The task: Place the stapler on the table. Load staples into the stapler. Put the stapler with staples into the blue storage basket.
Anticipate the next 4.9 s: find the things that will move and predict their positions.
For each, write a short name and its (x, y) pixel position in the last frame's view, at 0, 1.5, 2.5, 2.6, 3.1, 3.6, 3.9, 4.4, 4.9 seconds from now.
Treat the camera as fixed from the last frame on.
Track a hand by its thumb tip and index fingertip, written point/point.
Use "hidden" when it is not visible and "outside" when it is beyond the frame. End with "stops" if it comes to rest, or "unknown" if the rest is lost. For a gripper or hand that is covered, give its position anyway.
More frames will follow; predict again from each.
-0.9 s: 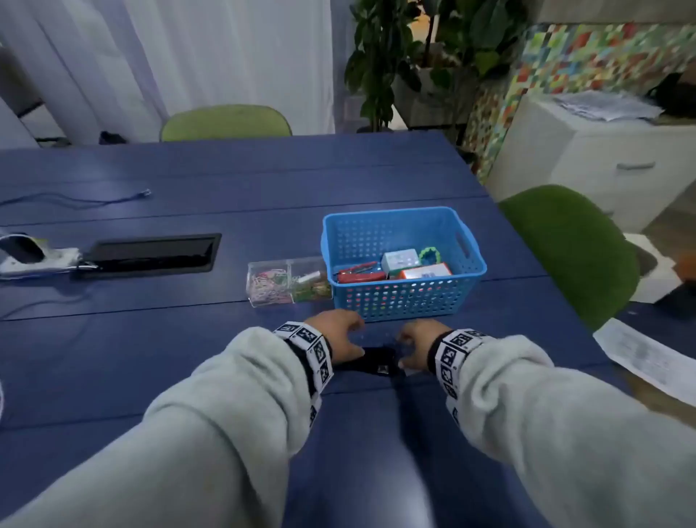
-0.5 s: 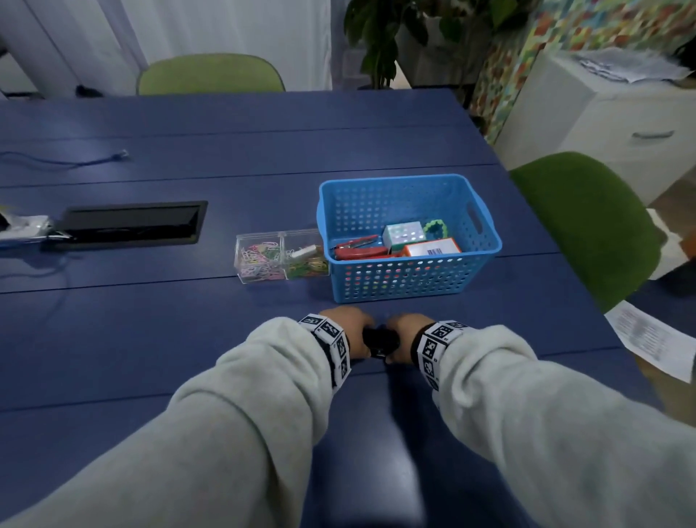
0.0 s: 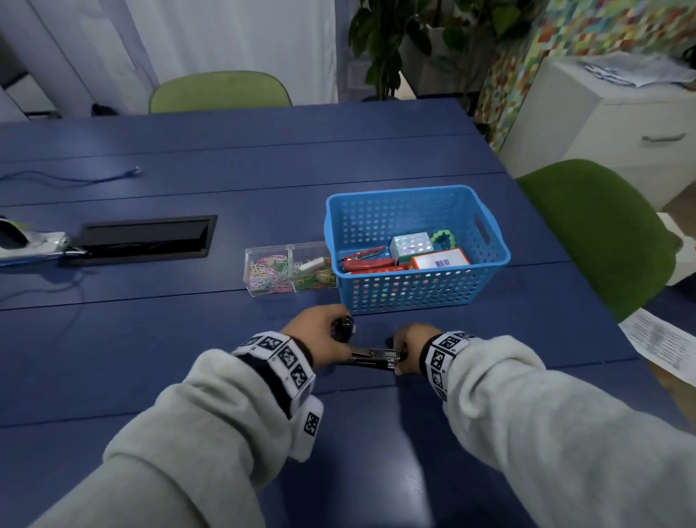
black stapler: (364, 355) (361, 358) (355, 359) (355, 359) (355, 359) (347, 360) (349, 359) (346, 352) (382, 350)
silver strip of staples: hidden (429, 364) (372, 352) (371, 353) (373, 354) (370, 355) (376, 354) (381, 351) hidden
left hand: (350, 350)/(352, 333) (342, 360)/(358, 345) (340, 364)/(354, 345) (340, 364)/(353, 346) (339, 369)/(349, 346) (331, 374)/(343, 349) (324, 374)/(333, 340) (309, 351)/(310, 325) (380, 363)/(377, 338)
right hand: (396, 370)/(397, 352) (435, 373)/(426, 345) (382, 349)/(379, 347) (382, 350)/(381, 348) (382, 356)/(381, 352) (371, 356)/(373, 348) (380, 358)/(379, 346) (389, 362)/(390, 351) (388, 362)/(395, 348)

